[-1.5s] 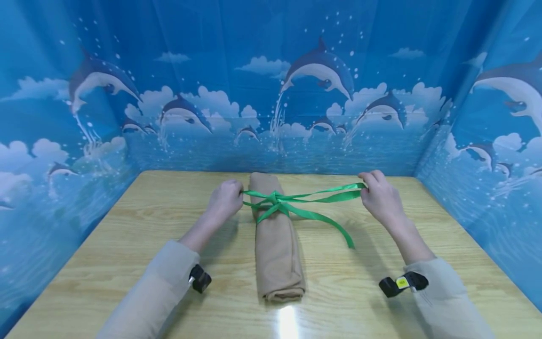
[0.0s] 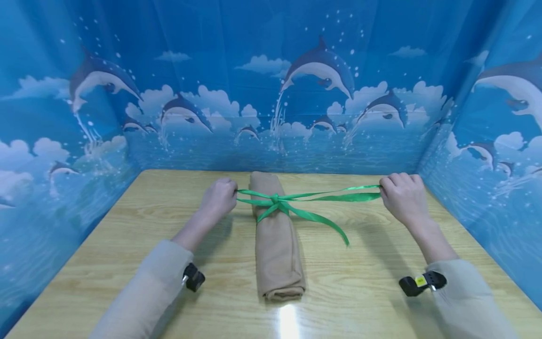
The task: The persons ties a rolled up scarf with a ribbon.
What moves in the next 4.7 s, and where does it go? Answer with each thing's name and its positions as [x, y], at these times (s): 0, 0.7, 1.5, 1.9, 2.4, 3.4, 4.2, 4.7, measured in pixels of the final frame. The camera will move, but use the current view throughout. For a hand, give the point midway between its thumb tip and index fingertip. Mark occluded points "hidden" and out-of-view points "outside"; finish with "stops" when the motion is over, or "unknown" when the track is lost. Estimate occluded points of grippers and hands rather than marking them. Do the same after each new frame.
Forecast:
left hand: [233, 192] [228, 193] [221, 195] [216, 196] [203, 201] [189, 209] [188, 214] [188, 209]
right hand: [383, 181] [388, 185] [388, 193] [390, 195] [393, 197] [395, 210] [396, 216] [392, 218]

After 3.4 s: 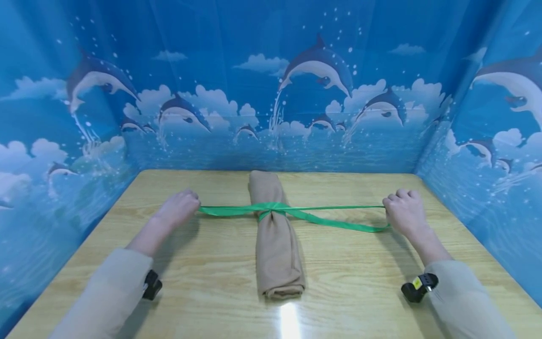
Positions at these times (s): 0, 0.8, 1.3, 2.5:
left hand: [188, 209] [186, 214] [187, 209] [156, 214]
right hand: [394, 208] [395, 214] [392, 217] [412, 214]

